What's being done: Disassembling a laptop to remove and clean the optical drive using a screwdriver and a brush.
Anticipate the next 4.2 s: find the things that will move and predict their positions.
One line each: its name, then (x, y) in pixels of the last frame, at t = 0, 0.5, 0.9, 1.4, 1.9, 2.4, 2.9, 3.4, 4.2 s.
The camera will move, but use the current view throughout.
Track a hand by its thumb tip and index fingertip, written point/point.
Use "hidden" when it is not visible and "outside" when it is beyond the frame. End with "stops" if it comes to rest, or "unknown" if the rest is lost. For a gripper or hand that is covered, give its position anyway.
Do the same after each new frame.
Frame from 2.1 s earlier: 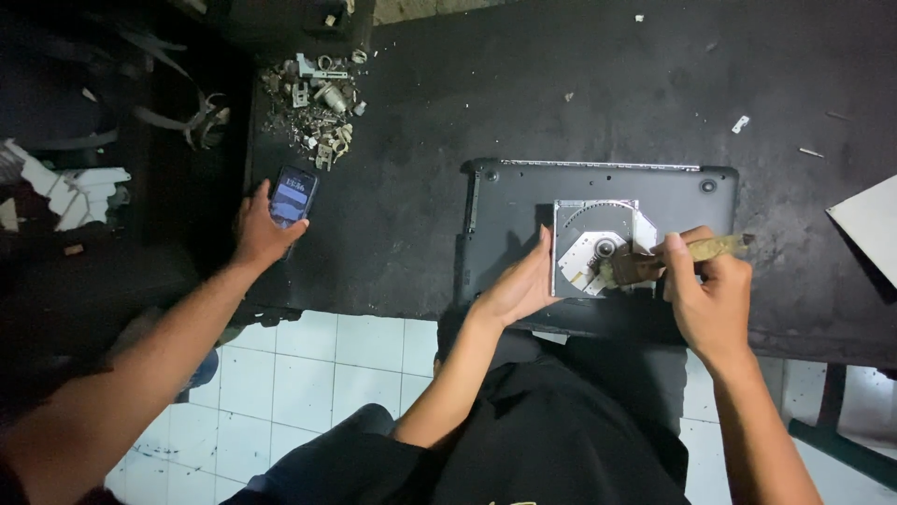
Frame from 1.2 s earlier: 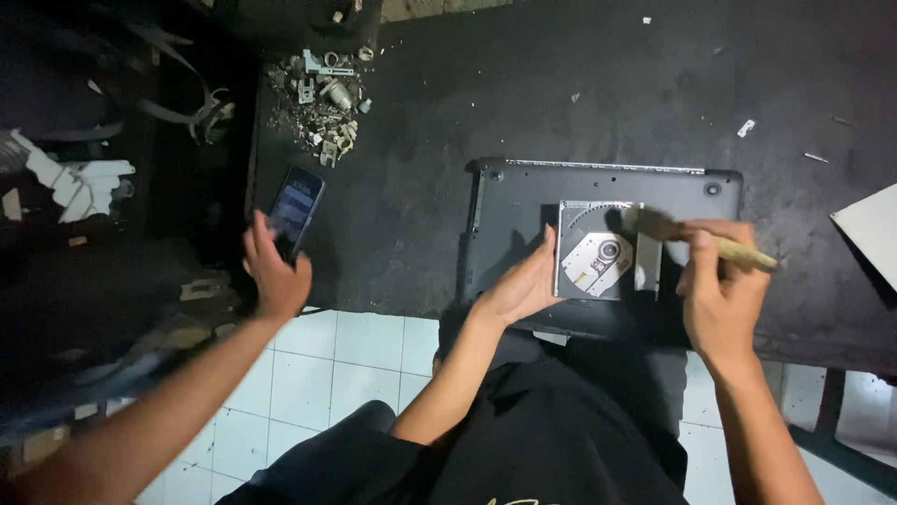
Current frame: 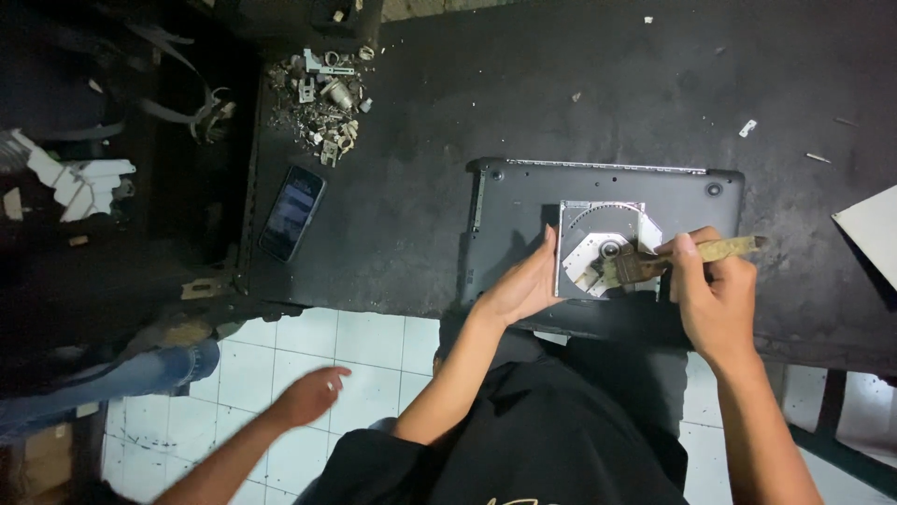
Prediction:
wooden-handled paintbrush: (681, 258) (684, 253) (688, 270) (689, 263) (707, 249) (677, 250) (698, 238) (689, 267) (686, 268)
right hand: (683, 240)/(664, 273) (693, 236)/(676, 293) (676, 243)/(667, 275) (694, 240)/(669, 259) (722, 235)/(695, 251) (692, 229)/(674, 257) (700, 228)/(674, 252) (698, 240)/(668, 276) (697, 240)/(671, 276)

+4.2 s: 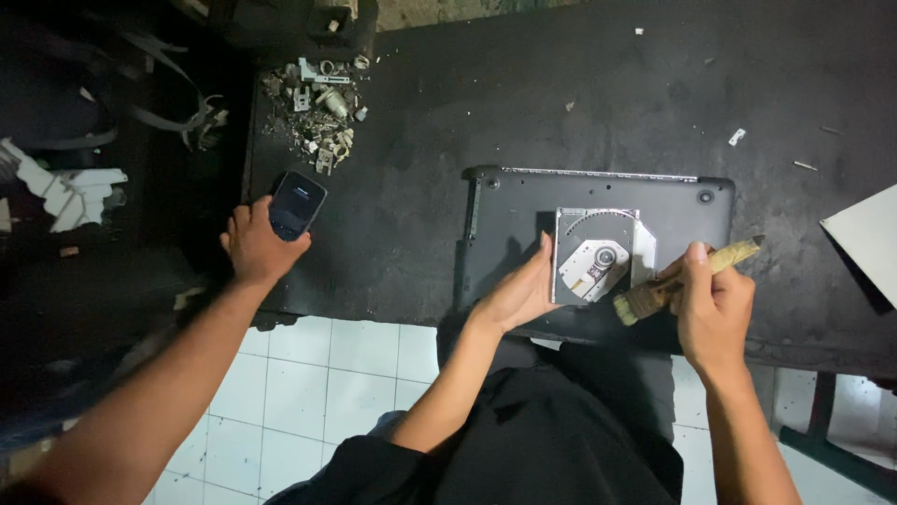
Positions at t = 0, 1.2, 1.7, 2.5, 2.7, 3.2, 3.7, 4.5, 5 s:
wooden-handled paintbrush: (687, 278) (716, 243) (619, 255) (646, 316) (610, 315) (695, 307) (609, 315) (598, 311) (595, 311)
left hand: (548, 235)/(594, 231) (548, 239)/(584, 229) (554, 243)/(591, 237) (557, 243)/(577, 228) (557, 242)/(570, 229) (554, 239)/(577, 225) (555, 239)/(582, 229) stops
right hand: (697, 250)/(671, 286) (710, 233)/(688, 244) (608, 246)/(606, 244) (642, 302)/(636, 314) (603, 303)/(600, 311) (696, 282)/(684, 314) (604, 321)/(598, 281) (602, 328)/(597, 275) (604, 328)/(599, 278)

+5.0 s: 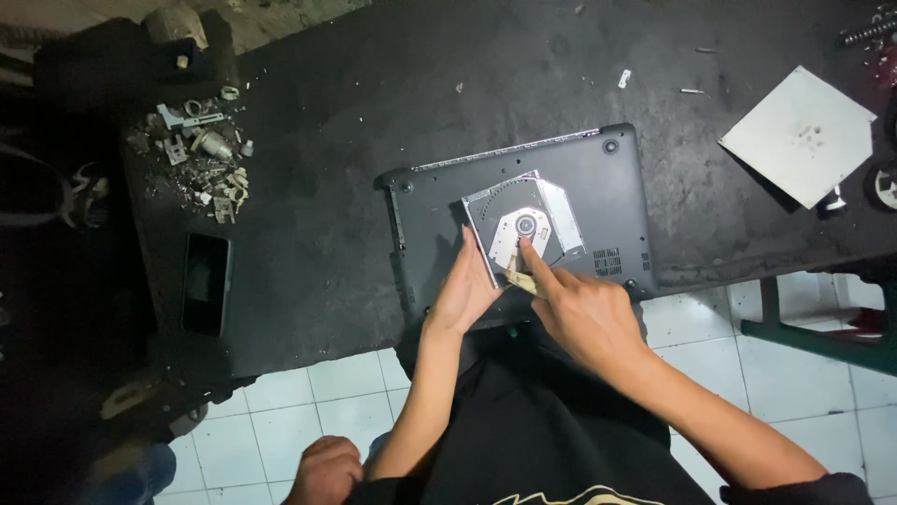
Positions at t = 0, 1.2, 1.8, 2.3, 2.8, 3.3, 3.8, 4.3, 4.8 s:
wooden-handled paintbrush: (533, 286) (526, 291) (522, 304) (526, 289) (518, 313) stops
left hand: (466, 228)/(501, 208) (460, 225)/(494, 200) (457, 233)/(488, 209) (455, 226)/(490, 201) (448, 231)/(485, 206) (449, 230)/(486, 206) (445, 230)/(486, 205) (443, 232)/(486, 207) (439, 233)/(482, 209)

